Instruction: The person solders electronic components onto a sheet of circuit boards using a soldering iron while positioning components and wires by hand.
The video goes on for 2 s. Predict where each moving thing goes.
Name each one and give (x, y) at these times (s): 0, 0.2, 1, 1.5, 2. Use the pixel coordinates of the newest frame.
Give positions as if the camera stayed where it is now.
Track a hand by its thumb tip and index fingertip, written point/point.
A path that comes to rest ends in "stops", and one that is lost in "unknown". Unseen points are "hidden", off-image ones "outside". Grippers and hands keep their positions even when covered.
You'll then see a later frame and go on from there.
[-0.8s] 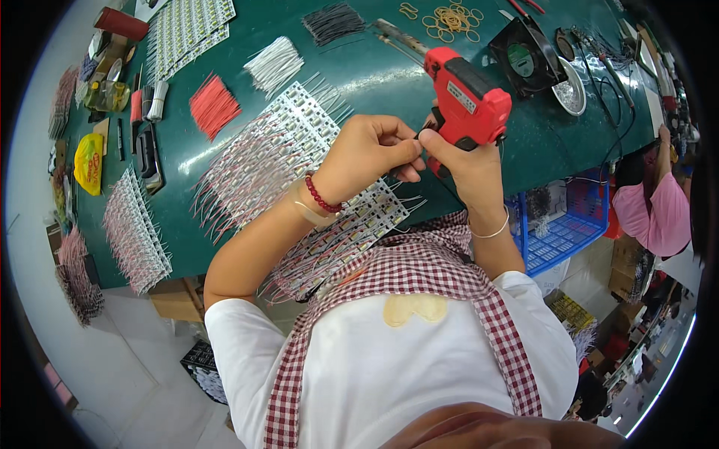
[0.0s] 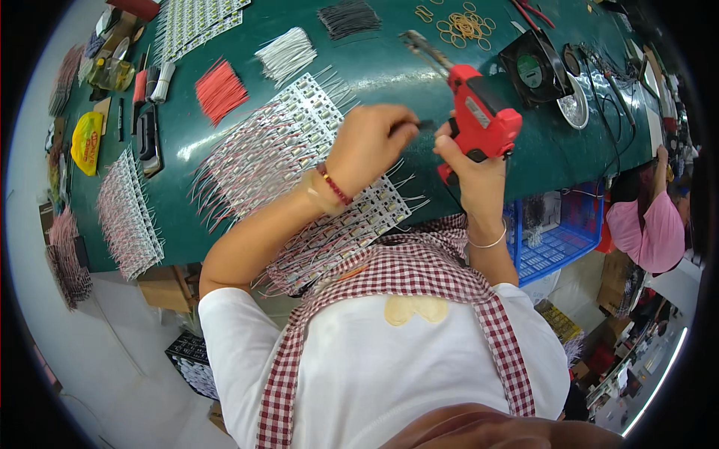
red soldering gun: (480, 112) (518, 122) (590, 135) (626, 146) (459, 96)
small bunch of black wires: (422, 126) (379, 59) (315, 115) (330, 133) (315, 92)
left hand: (409, 130)/(407, 128) (375, 62)/(373, 57) (304, 121)/(306, 116) (322, 132)/(325, 125) (299, 99)/(304, 91)
right hand: (441, 138)/(449, 126) (474, 132)/(489, 113) unknown

